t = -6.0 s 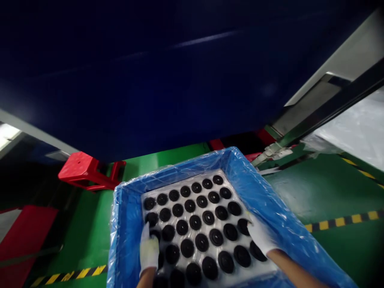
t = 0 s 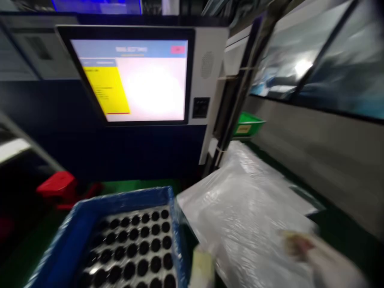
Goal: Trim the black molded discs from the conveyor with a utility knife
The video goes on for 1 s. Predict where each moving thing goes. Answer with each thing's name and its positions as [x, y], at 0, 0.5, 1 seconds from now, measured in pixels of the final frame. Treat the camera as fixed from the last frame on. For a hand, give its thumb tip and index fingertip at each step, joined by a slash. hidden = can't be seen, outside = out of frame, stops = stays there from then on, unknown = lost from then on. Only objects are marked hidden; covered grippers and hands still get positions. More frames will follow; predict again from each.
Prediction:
white plastic-wrapped sheet: hidden [129, 247] [124, 254]

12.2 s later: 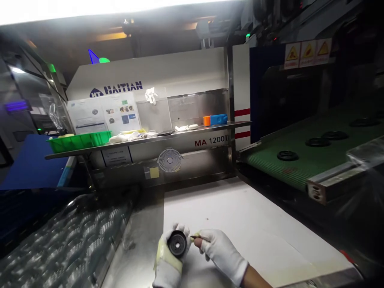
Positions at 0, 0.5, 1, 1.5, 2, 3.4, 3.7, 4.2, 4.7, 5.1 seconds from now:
black molded disc: [177, 244] [180, 231] [177, 232] [178, 233] [176, 233] [179, 236] [178, 236] [178, 239] stops
small utility knife: [197, 238] [191, 229] [186, 241] [188, 237] [185, 243] [190, 242] [187, 247] [188, 250] [187, 253] [189, 249]
left hand: [175, 229]/[175, 225] [178, 218]/[177, 214] [174, 219]/[172, 215] [174, 216]/[175, 216] [173, 221]/[174, 214] [176, 221]/[176, 217] [175, 223]/[176, 215] [176, 226]/[177, 219] [175, 228]/[174, 220] [177, 222]/[178, 221]
right hand: [195, 237]/[201, 251] [192, 231]/[193, 239] [188, 240]/[189, 248] [189, 237]/[189, 244] [186, 241]/[185, 245] [189, 244]/[190, 250] [187, 245]/[187, 250] [188, 248]/[188, 253] [188, 252]/[188, 258] [190, 248]/[191, 253]

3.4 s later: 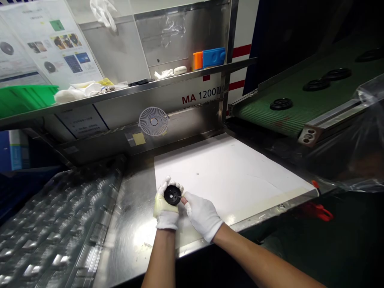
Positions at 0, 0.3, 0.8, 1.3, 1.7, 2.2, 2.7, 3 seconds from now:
small utility knife: [183, 198] [180, 203] [182, 204] [182, 207] [183, 203] [183, 204] [180, 205] [187, 197]

